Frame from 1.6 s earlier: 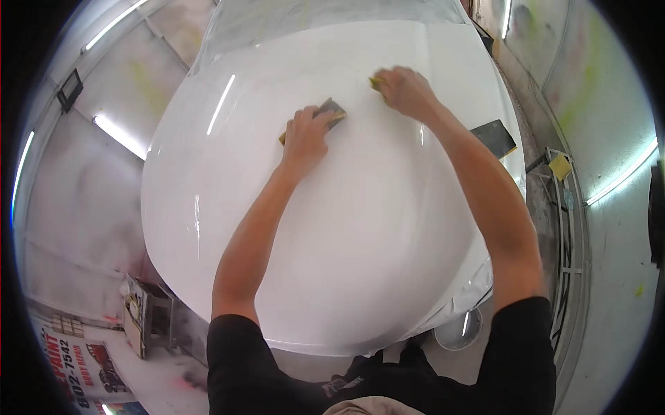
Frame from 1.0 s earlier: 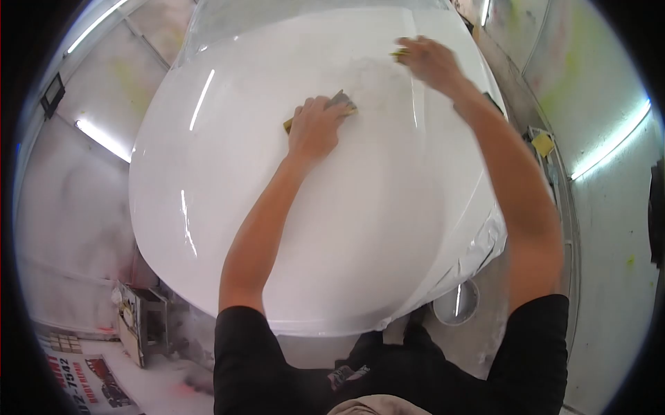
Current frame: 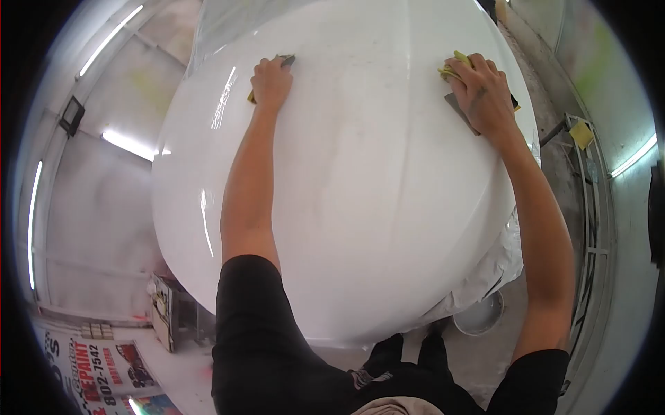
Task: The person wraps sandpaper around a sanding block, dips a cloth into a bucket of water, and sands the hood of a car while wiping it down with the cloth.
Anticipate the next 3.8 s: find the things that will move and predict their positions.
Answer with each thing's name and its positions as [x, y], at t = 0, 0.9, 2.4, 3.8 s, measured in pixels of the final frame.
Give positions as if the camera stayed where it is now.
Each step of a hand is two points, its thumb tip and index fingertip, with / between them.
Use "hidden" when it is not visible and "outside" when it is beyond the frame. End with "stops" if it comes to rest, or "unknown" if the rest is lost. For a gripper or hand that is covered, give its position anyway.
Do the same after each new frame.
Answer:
sanding block wrapped in sandpaper: [271, 79] [251, 150] [293, 193] [324, 49]
left hand: [285, 67]/[283, 62] [259, 154]/[261, 144] [303, 202]/[308, 185] [341, 41]/[336, 36]
right hand: [456, 77]/[452, 64] [444, 80]/[443, 67] [447, 87]/[446, 73] [446, 90]/[447, 83]

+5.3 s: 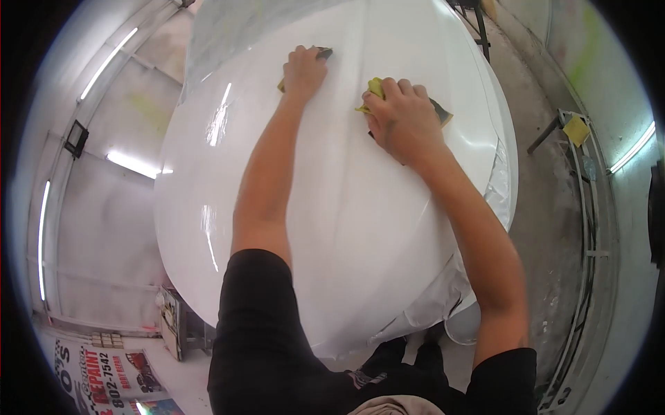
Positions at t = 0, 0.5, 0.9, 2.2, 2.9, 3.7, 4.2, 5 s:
sanding block wrapped in sandpaper: [306, 68] [319, 69] [319, 74] [315, 114] [323, 103] [304, 122] [303, 125] [315, 92]
left hand: [318, 59]/[319, 52] [332, 67]/[334, 60] [330, 72]/[334, 64] [326, 118]/[332, 107] [335, 108]/[342, 98] [316, 123]/[319, 112] [315, 124]/[317, 113] [327, 93]/[331, 84]

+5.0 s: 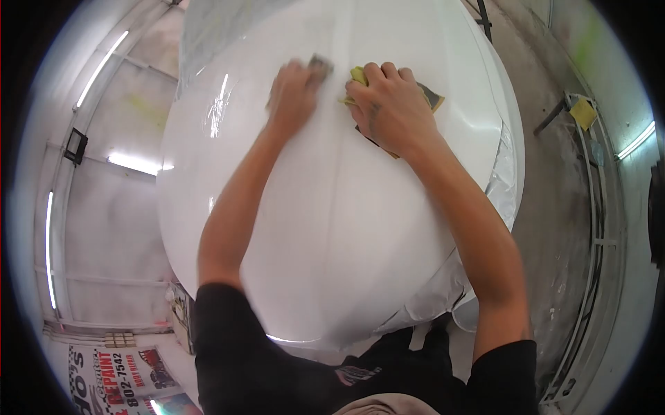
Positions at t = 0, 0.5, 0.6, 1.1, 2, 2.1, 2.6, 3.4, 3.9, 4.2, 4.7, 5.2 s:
sanding block wrapped in sandpaper: [302, 81] [309, 68] [308, 51] [297, 73] [276, 201] [274, 97] [249, 138] [235, 135] [228, 119] [218, 135] [226, 148] [230, 167]
yellow cloth: [356, 80] [357, 80] [356, 82] [356, 82] [352, 83] [352, 83] [349, 83] [347, 84] [343, 85] stops
left hand: [315, 80]/[318, 71] [324, 64]/[326, 55] [325, 45]/[323, 39] [313, 72]/[313, 63] [280, 194]/[284, 182] [285, 93]/[288, 81] [256, 140]/[258, 126] [242, 134]/[241, 125] [235, 111]/[234, 105] [226, 130]/[223, 125] [232, 150]/[231, 146] [236, 170]/[236, 161]
right hand: [357, 101]/[361, 96] [359, 100]/[361, 95] [358, 103]/[361, 96] [360, 101]/[362, 97] [356, 105]/[354, 93] [356, 103]/[358, 92] [356, 103]/[352, 92] [351, 104]/[348, 91] [347, 106]/[342, 91] [349, 102]/[346, 87] [351, 109]/[350, 96] [346, 109]/[341, 94]

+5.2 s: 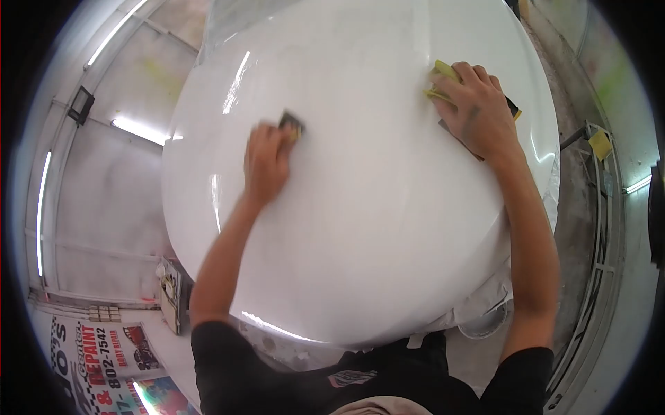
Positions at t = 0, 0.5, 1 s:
sanding block wrapped in sandpaper: [281, 137] [284, 140] [296, 128]
left hand: [288, 141]/[290, 131] [293, 138]/[295, 127] [307, 128]/[308, 120]

